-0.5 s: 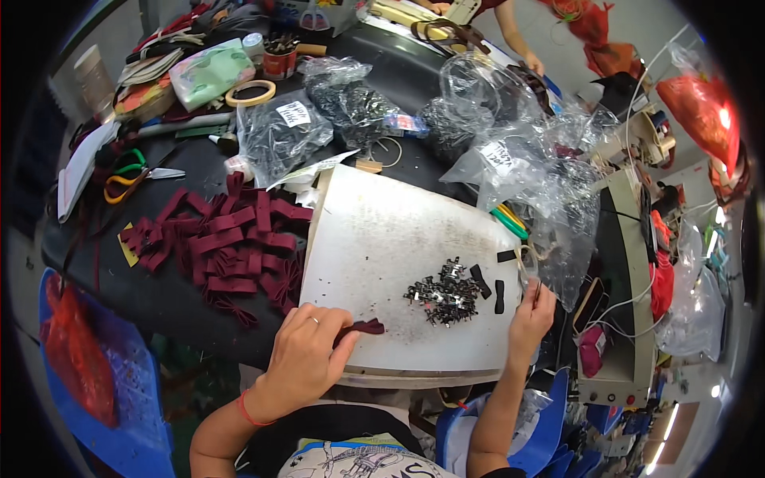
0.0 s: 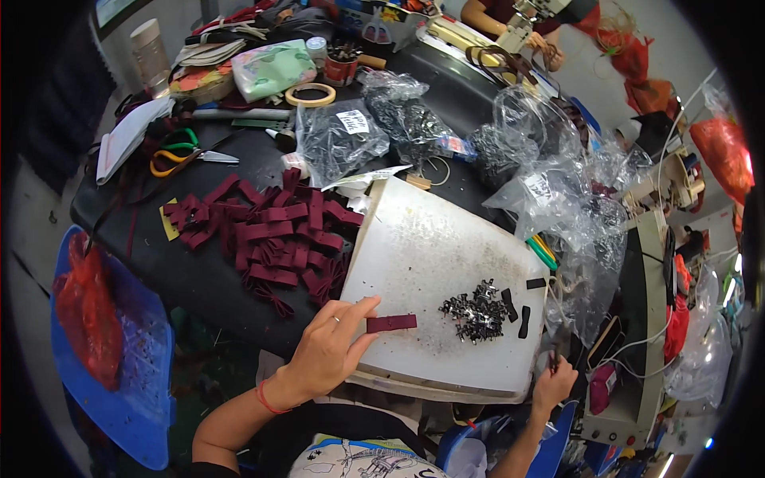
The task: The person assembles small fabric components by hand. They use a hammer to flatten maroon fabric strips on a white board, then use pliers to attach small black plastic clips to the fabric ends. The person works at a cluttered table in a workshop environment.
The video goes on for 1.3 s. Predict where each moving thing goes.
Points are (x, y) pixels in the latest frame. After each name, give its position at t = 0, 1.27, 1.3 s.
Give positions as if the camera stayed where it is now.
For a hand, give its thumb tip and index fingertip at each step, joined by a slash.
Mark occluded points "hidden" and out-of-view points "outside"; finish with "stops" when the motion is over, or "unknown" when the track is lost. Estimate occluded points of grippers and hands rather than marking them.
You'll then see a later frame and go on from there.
left hand: (370, 339)/(376, 298) (299, 301)/(250, 215) (302, 295)/(254, 209)
right hand: (551, 358)/(556, 357) (303, 242)/(295, 199) (291, 228)/(289, 187)

